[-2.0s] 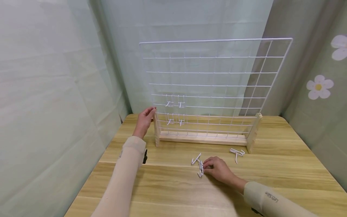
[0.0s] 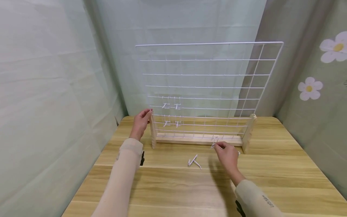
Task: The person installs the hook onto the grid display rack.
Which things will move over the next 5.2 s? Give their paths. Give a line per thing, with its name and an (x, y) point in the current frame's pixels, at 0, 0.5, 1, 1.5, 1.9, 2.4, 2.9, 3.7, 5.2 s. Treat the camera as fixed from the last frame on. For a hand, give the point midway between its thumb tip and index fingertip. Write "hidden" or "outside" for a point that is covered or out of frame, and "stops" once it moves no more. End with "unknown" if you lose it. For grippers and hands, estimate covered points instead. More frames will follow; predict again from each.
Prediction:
white metal hook: (215, 144) (225, 137) (233, 128) (239, 116) (242, 109) (243, 104) (243, 105) (241, 106) (241, 108)
right hand: (210, 145) (220, 138) (227, 129) (234, 116) (236, 108) (237, 105) (237, 105) (235, 107) (228, 125)

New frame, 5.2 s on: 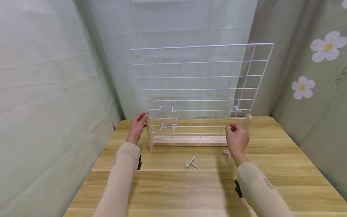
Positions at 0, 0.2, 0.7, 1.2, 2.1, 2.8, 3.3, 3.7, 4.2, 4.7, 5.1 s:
white metal hook: (191, 162) (191, 162) (191, 162) (191, 162) (191, 162) (190, 162) (190, 161) (190, 161) (190, 162) (191, 159) (195, 155)
right hand: (224, 126) (221, 129) (215, 136) (206, 145) (189, 160) (188, 164) (187, 164) (186, 165) (186, 164) (187, 161) (191, 156)

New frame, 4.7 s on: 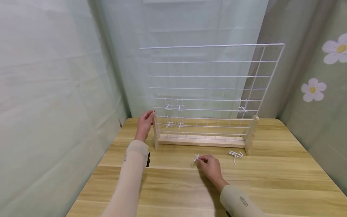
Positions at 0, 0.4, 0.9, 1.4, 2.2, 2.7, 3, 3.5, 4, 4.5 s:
white metal hook: (196, 159) (200, 155) (207, 146) (214, 141) (222, 130) (227, 122) (229, 115) (230, 107) (231, 105) (229, 108)
right hand: (192, 161) (196, 156) (203, 148) (208, 142) (217, 131) (221, 123) (224, 116) (225, 108) (225, 106) (223, 109)

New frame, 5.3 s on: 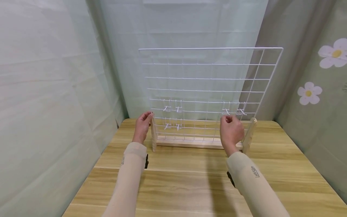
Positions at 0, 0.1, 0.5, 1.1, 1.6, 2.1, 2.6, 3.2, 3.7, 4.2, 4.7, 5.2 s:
right hand: (221, 118) (222, 119) (227, 123) (233, 128) (236, 139) (235, 153) (233, 158) (228, 160) (229, 160) (228, 162) (228, 160) (227, 158)

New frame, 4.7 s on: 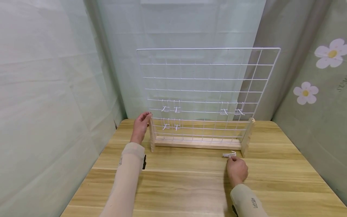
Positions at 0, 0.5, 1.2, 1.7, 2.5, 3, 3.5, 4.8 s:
white metal hook: (230, 155) (229, 153) (230, 148) (232, 139) (230, 133) (221, 130) (215, 128) (212, 126)
right hand: (226, 160) (226, 158) (226, 150) (228, 141) (226, 135) (217, 132) (210, 129) (208, 129)

